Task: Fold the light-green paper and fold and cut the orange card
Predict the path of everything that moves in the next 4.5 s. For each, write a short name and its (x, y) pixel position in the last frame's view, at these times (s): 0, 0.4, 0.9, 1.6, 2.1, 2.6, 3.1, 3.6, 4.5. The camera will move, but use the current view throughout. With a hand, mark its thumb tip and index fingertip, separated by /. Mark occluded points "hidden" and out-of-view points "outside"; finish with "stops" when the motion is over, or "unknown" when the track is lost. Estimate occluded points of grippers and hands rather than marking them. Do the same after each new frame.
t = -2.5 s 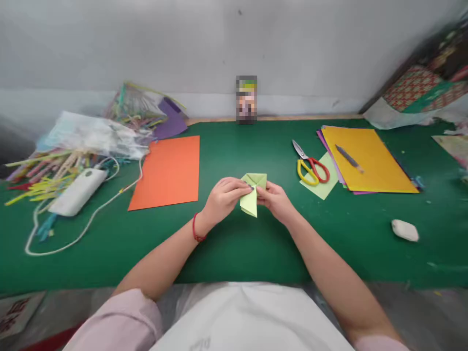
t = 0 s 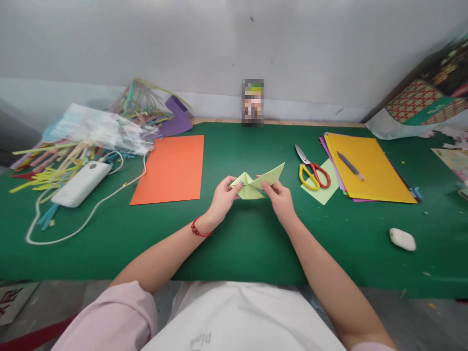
light-green folded origami paper: (255, 185) (257, 187) (251, 191) (248, 191) (248, 191) (254, 193) (248, 202) (244, 208) (250, 198)
left hand: (246, 182)/(240, 184) (249, 185)/(248, 183) (245, 181)/(247, 180) (242, 180)/(244, 182) (240, 176)/(241, 182) (247, 182)/(247, 184) (247, 184)/(248, 189) (250, 193)/(247, 196) (255, 196)/(251, 185)
right hand: (263, 182)/(255, 181) (264, 180)/(260, 185) (261, 195)/(248, 193) (246, 199)/(251, 196) (262, 183)/(259, 184) (243, 199)/(246, 188) (255, 201)/(249, 199) (250, 209)/(244, 208) (252, 191)/(259, 194)

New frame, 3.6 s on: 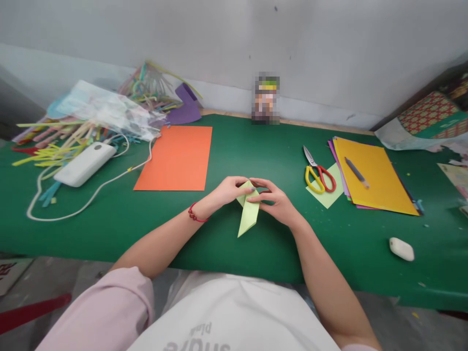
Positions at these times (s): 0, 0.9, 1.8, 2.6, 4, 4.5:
light-green folded origami paper: (249, 203) (255, 194) (262, 188) (256, 185) (259, 186) (245, 199)
left hand: (255, 189)/(252, 192) (260, 193)/(257, 181) (261, 196)/(259, 196) (255, 178)/(250, 182) (260, 194)/(264, 194) (249, 209)/(253, 208)
right hand: (255, 204)/(249, 203) (259, 187)/(264, 190) (267, 181)/(268, 185) (261, 183)/(265, 189) (271, 184)/(262, 186) (256, 195)/(253, 197)

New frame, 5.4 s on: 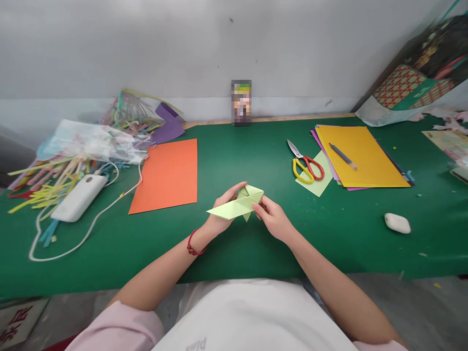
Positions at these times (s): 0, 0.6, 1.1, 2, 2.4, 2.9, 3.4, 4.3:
light-green folded origami paper: (242, 203) (245, 215) (244, 222) (247, 208) (248, 186) (251, 178) (250, 171) (249, 176)
left hand: (248, 205)/(247, 183) (243, 189)/(249, 198) (250, 206)/(247, 213) (256, 198)/(252, 201) (246, 175)/(252, 171) (260, 191)/(254, 183) (252, 184)/(249, 198) (251, 189)/(253, 199)
right hand: (252, 203)/(254, 211) (254, 214)/(252, 216) (253, 221)/(259, 228) (257, 198)/(263, 207) (257, 177)/(263, 186) (263, 175)/(264, 184) (259, 177)/(261, 188) (252, 181)/(257, 188)

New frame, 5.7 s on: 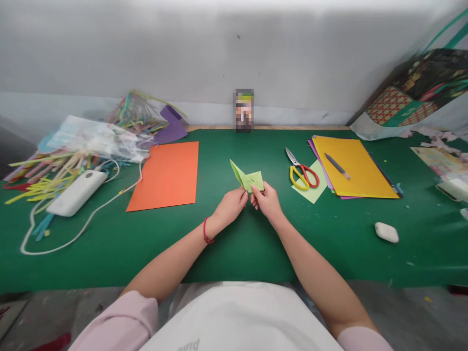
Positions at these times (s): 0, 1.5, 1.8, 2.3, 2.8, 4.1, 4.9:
left hand: (246, 193)/(247, 203) (246, 190)/(247, 205) (246, 192)/(246, 209) (246, 201)/(244, 186) (250, 194)/(248, 204) (245, 196)/(248, 206) (244, 195)/(245, 207)

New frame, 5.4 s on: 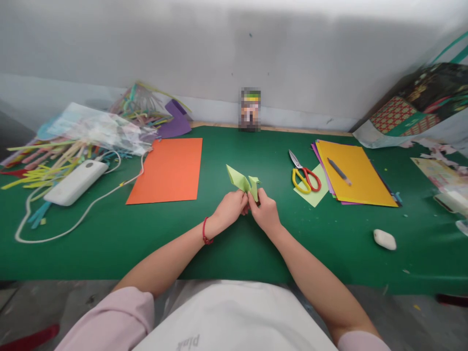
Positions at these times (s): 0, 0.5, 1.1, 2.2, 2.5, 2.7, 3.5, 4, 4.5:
left hand: (247, 195)/(246, 206) (245, 193)/(244, 207) (246, 193)/(245, 202) (246, 193)/(247, 199) (254, 196)/(255, 198) (250, 192)/(252, 200) (248, 193)/(249, 201) (246, 193)/(248, 199) (249, 197)/(248, 189)
right hand: (249, 195)/(255, 203) (251, 191)/(257, 198) (252, 191)/(257, 197) (251, 190)/(256, 197) (255, 185)/(256, 188) (254, 186)/(254, 188) (252, 187)/(255, 190) (251, 187)/(256, 193) (249, 195)/(251, 197)

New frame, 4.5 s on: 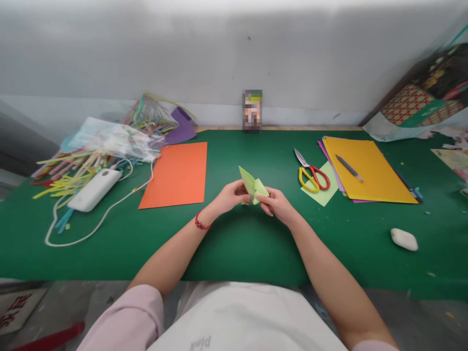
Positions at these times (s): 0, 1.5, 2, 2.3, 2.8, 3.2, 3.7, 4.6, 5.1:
light-green folded origami paper: (253, 186) (262, 185) (258, 190) (259, 190) (262, 186) (262, 186) (261, 187) (263, 182) (265, 187)
left hand: (255, 198)/(254, 190) (262, 193)/(255, 189) (256, 186)/(249, 194) (256, 189)/(245, 196) (256, 185)/(253, 192) (259, 186)/(253, 200) (257, 185)/(249, 201) (265, 194)/(255, 209) (262, 198)/(251, 211)
right hand: (254, 196)/(256, 198) (259, 190)/(262, 200) (254, 195)/(260, 203) (253, 197)/(259, 204) (258, 192)/(264, 202) (260, 192)/(263, 201) (258, 192)/(263, 202) (259, 186)/(266, 197) (262, 186)/(264, 196)

